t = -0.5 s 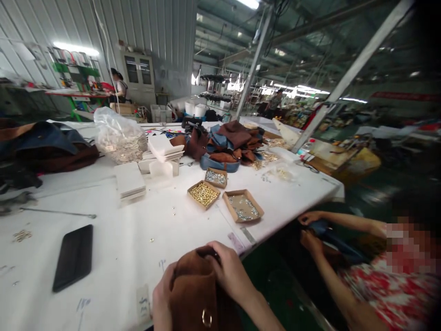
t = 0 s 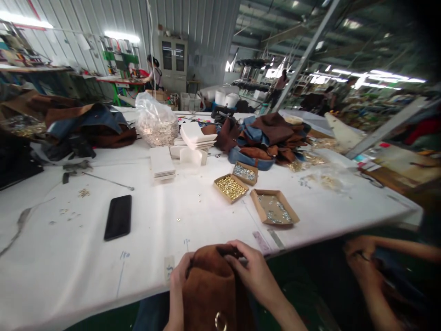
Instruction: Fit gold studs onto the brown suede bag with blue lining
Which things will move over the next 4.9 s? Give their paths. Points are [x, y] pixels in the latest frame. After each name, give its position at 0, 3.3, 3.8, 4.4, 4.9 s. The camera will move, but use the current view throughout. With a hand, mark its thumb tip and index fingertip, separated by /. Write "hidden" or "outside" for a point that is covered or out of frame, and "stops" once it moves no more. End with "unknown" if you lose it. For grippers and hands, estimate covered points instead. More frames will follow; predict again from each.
brown suede bag with blue lining: [212, 290] [176, 227] [174, 244] [189, 268] [212, 287]
right hand: [225, 253]/[221, 250] [176, 215]/[174, 216] [182, 213]/[182, 213] [210, 234]/[210, 235] [232, 191]/[229, 191]

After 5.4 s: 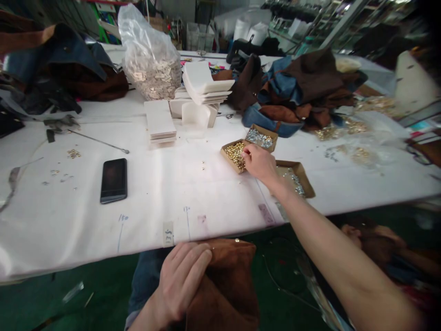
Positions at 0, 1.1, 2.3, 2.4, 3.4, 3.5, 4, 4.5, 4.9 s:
brown suede bag with blue lining: [222, 287] [220, 305] [210, 296] [209, 296] [210, 314] [210, 316] [211, 328] outside outside
gold stud: hidden [216, 249] [213, 177] [213, 178] [203, 237] [203, 254] [208, 262] [208, 268] hidden
left hand: [200, 270]/[212, 254] [206, 264]/[214, 262] [193, 275]/[206, 264] [193, 276]/[206, 264] [192, 290]/[204, 275] [194, 286]/[205, 273] [197, 289]/[206, 277] [196, 284]/[203, 277] [190, 268]/[195, 274]
right hand: [244, 153]/[242, 153] [214, 252]/[210, 247] [212, 181]/[210, 177] [213, 181]/[211, 175] [199, 232]/[202, 234] [200, 253]/[202, 254] [204, 265]/[209, 264] [212, 260]/[209, 270] [209, 261]/[211, 276]

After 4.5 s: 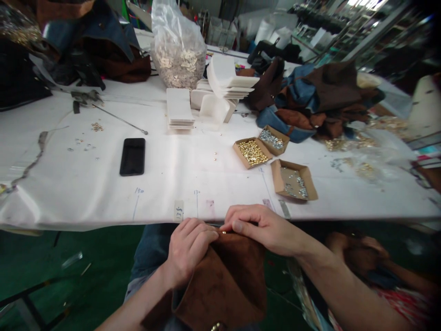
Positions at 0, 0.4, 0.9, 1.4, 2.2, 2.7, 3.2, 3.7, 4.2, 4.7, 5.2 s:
brown suede bag with blue lining: [222, 280] [215, 283] [219, 253] [223, 249] [222, 247] [219, 243] [217, 227] [220, 234] [223, 242] stops
left hand: [214, 243]/[219, 240] [206, 233]/[210, 239] [213, 214]/[218, 212] [215, 209]/[216, 204] [206, 203]/[207, 199] [207, 203]/[205, 200] [216, 201]/[208, 195] [216, 200]/[207, 197] [214, 197]/[206, 198] [223, 206]/[206, 200] [216, 203]/[206, 202]
right hand: [230, 225]/[223, 236] [228, 225]/[225, 240] [225, 264]/[230, 220] [226, 213]/[221, 208] [230, 201]/[224, 200] [229, 196]/[219, 196] [233, 193]/[218, 191] [230, 194]/[220, 188] [223, 209]/[217, 187] [248, 213]/[230, 202] [240, 231]/[230, 203]

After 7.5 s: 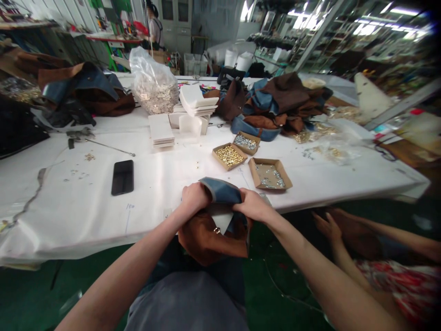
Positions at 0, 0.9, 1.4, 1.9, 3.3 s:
brown suede bag with blue lining: [215, 222] [219, 228] [212, 225] [212, 226] [209, 199]

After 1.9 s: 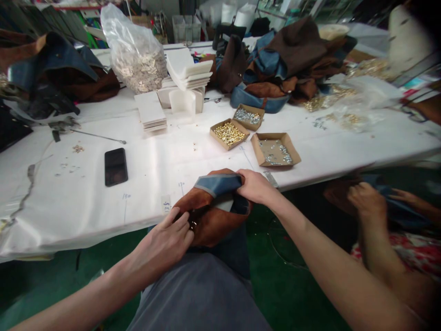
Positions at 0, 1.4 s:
brown suede bag with blue lining: [212, 210] [206, 182]
left hand: [189, 237]/[188, 234] [174, 205]/[178, 205]

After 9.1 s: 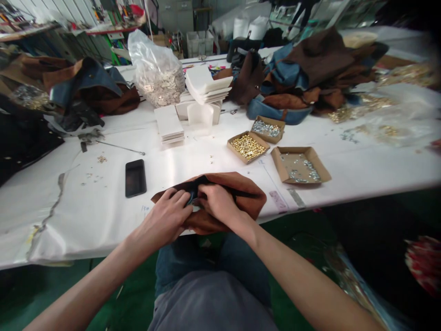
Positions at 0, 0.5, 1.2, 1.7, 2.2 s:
brown suede bag with blue lining: [212, 200] [215, 203] [215, 202] [205, 208] [212, 213]
left hand: [187, 222]/[188, 215] [199, 235]/[187, 214] [161, 185]/[159, 184] [184, 206]/[185, 208] [185, 211]/[188, 212]
right hand: [198, 199]/[200, 200] [196, 202]/[195, 205] [196, 199]/[195, 206] [186, 185]/[172, 169] [186, 199]/[191, 203]

